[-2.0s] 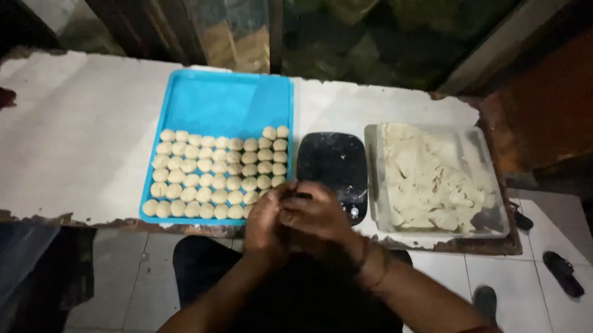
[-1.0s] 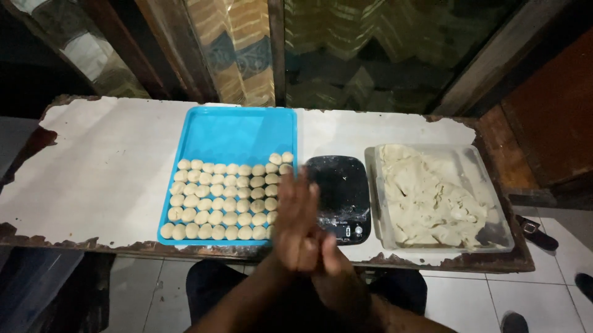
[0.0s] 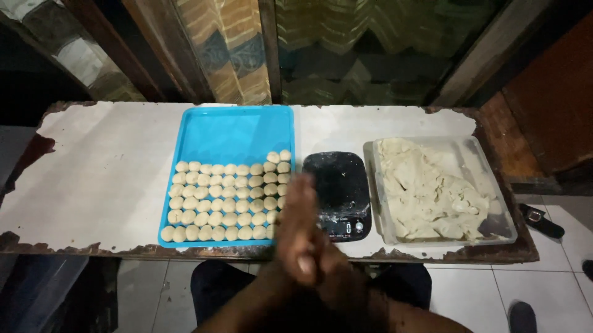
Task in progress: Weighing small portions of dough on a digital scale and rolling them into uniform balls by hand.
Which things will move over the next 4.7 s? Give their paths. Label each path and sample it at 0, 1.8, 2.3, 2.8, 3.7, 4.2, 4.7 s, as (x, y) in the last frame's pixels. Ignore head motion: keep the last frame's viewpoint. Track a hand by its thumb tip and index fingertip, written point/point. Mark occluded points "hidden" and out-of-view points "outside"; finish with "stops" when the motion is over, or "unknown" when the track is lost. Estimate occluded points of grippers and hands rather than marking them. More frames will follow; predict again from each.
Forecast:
left hand: (317, 263)/(314, 195) (306, 244)/(292, 191) (312, 221)/(289, 202) (246, 228)/(230, 181) (208, 254)/(205, 213) (224, 255)/(229, 216) (242, 247)/(247, 217)
right hand: (324, 272)/(319, 210) (314, 227)/(295, 218) (315, 213)/(292, 209) (257, 234)/(244, 220) (267, 158)/(269, 152) (277, 168)/(277, 170) (447, 187)/(445, 182)

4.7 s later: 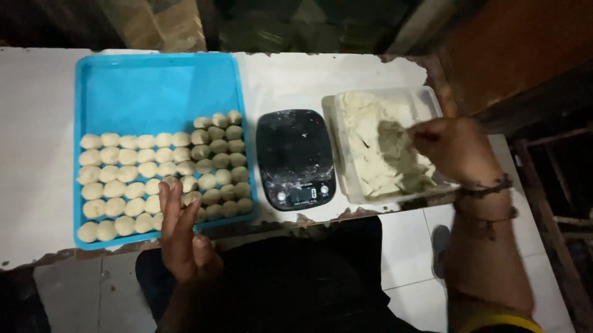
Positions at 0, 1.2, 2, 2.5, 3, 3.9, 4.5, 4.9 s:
small dough portion: hidden hidden (482, 124) (294, 145) (294, 141) (292, 144) (297, 144) (299, 144)
left hand: (198, 240)/(197, 201) (211, 242)/(215, 207) (220, 238)/(222, 203) (211, 252)/(212, 214) (221, 245)/(221, 211) (279, 176)/(289, 156) (287, 175)/(299, 153) (289, 173)/(298, 162)
right hand: (409, 141)/(406, 137) (425, 185)/(403, 179) (486, 137)/(497, 131) (305, 145)/(294, 131) (294, 153)/(295, 156) (308, 149)/(298, 139) (323, 139)/(300, 121) (336, 134)/(323, 104)

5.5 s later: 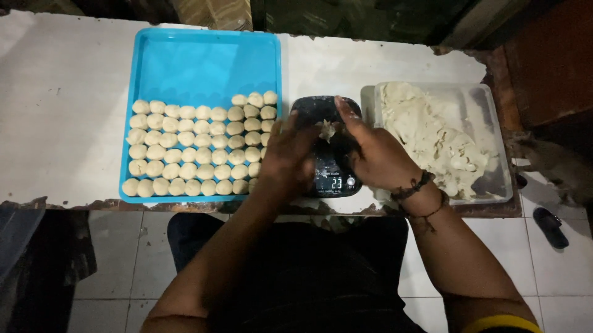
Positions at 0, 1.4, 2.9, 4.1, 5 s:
tiny pinch of dough: hidden hidden (360, 138) (350, 116) hidden
left hand: (314, 153)/(322, 130) (299, 167)/(309, 148) (302, 174)/(310, 155) (318, 148)/(325, 140) (321, 154)/(340, 138)
right hand: (359, 153)/(342, 99) (475, 173)/(475, 155) (378, 147)/(367, 139) (361, 120)/(347, 111) (359, 136)/(337, 92)

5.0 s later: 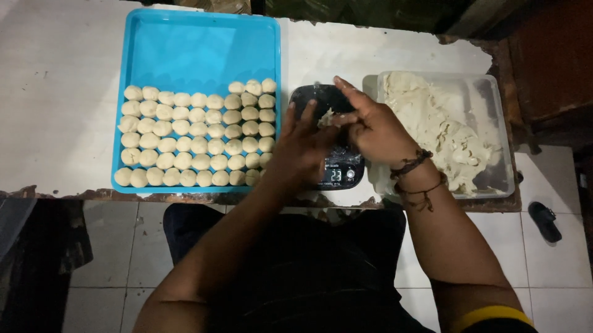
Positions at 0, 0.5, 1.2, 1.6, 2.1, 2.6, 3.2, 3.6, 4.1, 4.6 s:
tiny pinch of dough: hidden hidden hidden hidden hidden hidden hidden (390, 130) (333, 119) hidden
left hand: (320, 145)/(339, 129) (324, 147)/(331, 138) (292, 151)/(305, 126) (291, 148)/(305, 133) (288, 152)/(301, 136) (293, 156)/(299, 137) (282, 158)/(291, 140) (284, 162)/(293, 144) (280, 164)/(292, 149) (276, 162)/(291, 149)
right hand: (360, 127)/(337, 81) (372, 116)/(355, 81) (386, 88)/(388, 69) (404, 91)/(408, 74) (396, 99)/(398, 83) (456, 148)/(458, 138) (423, 187)/(452, 186) (395, 140)/(392, 128) (337, 118)/(333, 115) (341, 123)/(336, 119)

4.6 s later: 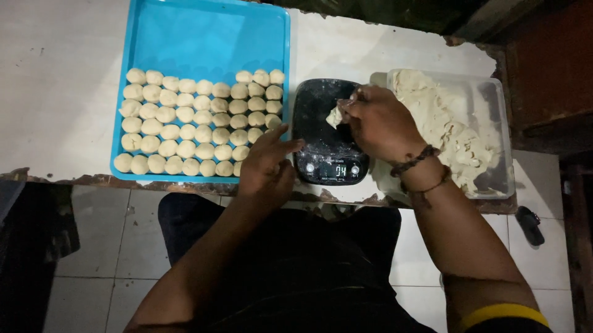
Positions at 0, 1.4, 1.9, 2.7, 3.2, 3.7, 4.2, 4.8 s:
small dough portion: (335, 117) (335, 117) (331, 119) (322, 141) (315, 158) (305, 159) (291, 160) (290, 163)
left hand: (284, 155)/(301, 143) (289, 156)/(301, 142) (286, 161)/(301, 148) (285, 130)/(296, 143) (297, 133)/(324, 132) (309, 173)/(306, 113) (275, 160)/(282, 94) (293, 152)/(301, 106)
right hand: (348, 118)/(343, 114) (433, 129)/(422, 112) (336, 126)/(336, 121) (290, 185)/(282, 166) (356, 167)/(348, 115) (317, 191)/(289, 172) (312, 226)/(290, 172) (304, 212)/(290, 188)

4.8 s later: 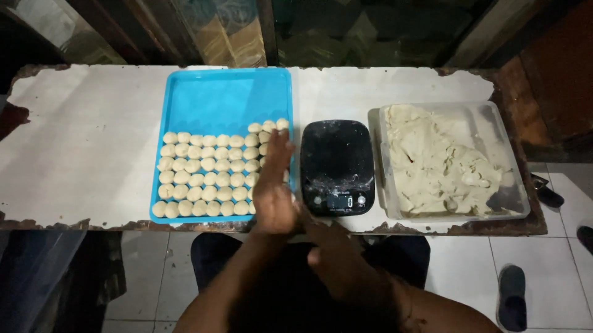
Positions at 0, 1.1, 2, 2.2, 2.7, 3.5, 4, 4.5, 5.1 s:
small dough portion: (294, 199) hidden hidden (321, 213) (293, 208) (255, 201) (242, 127) (244, 132) (241, 134)
left hand: (291, 190)/(293, 151) (370, 221)/(327, 185) (363, 273)/(359, 192) (336, 206)/(305, 172) (335, 264)/(332, 185) (213, 193)/(192, 154) (191, 225)/(185, 191) (201, 225)/(196, 192) (227, 224)/(227, 193)
right hand: (316, 244)/(302, 223) (385, 184)/(339, 151) (362, 198)/(326, 203) (355, 211)/(323, 217) (348, 182)/(313, 172) (259, 208)/(260, 180) (253, 131)/(242, 120) (250, 136)/(248, 129) (382, 162)/(382, 148)

